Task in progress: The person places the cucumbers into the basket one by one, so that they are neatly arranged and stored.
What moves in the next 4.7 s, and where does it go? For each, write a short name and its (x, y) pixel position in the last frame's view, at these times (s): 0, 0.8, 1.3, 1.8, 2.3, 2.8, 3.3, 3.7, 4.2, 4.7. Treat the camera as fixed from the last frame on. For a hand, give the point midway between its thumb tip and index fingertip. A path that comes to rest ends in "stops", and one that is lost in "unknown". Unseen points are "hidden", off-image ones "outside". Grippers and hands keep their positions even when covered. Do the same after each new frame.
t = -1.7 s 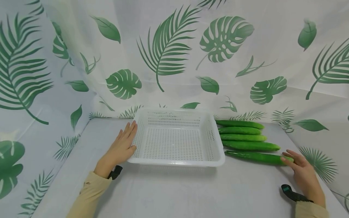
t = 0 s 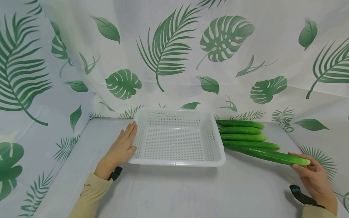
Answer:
green cucumber: (267, 155) (274, 130) (245, 104) (201, 97) (175, 110) (173, 120) (174, 125) (173, 126) stops
right hand: (299, 158) (309, 138) (284, 110) (236, 97) (200, 106) (195, 113) (198, 118) (200, 120) (206, 111) (245, 109)

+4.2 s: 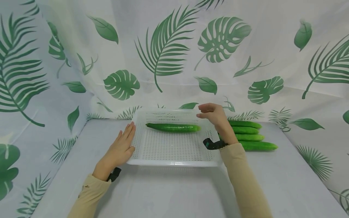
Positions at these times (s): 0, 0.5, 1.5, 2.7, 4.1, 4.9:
green cucumber: (250, 146) (250, 146) (250, 146) (251, 147) (266, 131) (238, 113)
right hand: (205, 111) (242, 109) (273, 137) (269, 148) (299, 134) (266, 114)

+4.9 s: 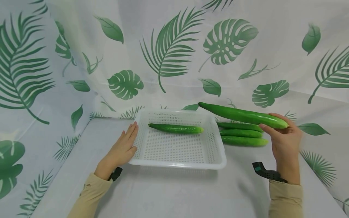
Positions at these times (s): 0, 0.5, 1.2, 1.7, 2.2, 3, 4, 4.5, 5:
green cucumber: (243, 116) (208, 104) (174, 120) (174, 127) (173, 133) (175, 143) stops
right hand: (271, 118) (234, 105) (193, 113) (193, 122) (196, 130) (206, 115) (271, 127) (265, 136) (261, 143)

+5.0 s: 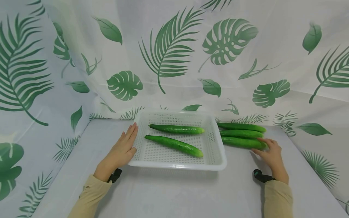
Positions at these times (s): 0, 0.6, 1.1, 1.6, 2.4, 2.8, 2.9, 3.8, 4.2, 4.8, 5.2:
green cucumber: (244, 144) (246, 149) (255, 148) (261, 146) (252, 124) (226, 118) (215, 120) (177, 147) (174, 150) (178, 153) (178, 153)
right hand: (261, 144) (261, 151) (276, 150) (286, 148) (278, 130) (253, 125) (242, 126) (197, 143) (196, 148) (197, 150) (216, 134)

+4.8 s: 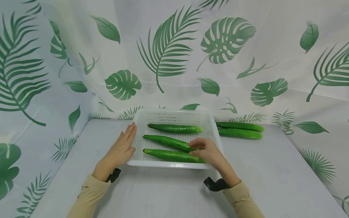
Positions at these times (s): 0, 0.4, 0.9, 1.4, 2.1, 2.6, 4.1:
green cucumber: (240, 133) (240, 133) (240, 133) (240, 133) (236, 136) (240, 141) (255, 118)
right hand: (195, 148) (215, 133) (261, 113) (257, 128) (254, 140) (256, 145) (287, 126)

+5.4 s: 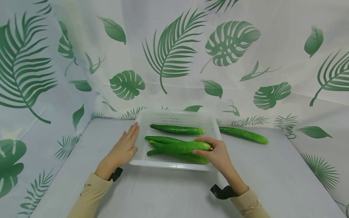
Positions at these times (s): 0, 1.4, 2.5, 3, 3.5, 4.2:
green cucumber: (179, 148) (176, 160) stops
right hand: (199, 147) (218, 137) (259, 131) (258, 139) (261, 145) (265, 144)

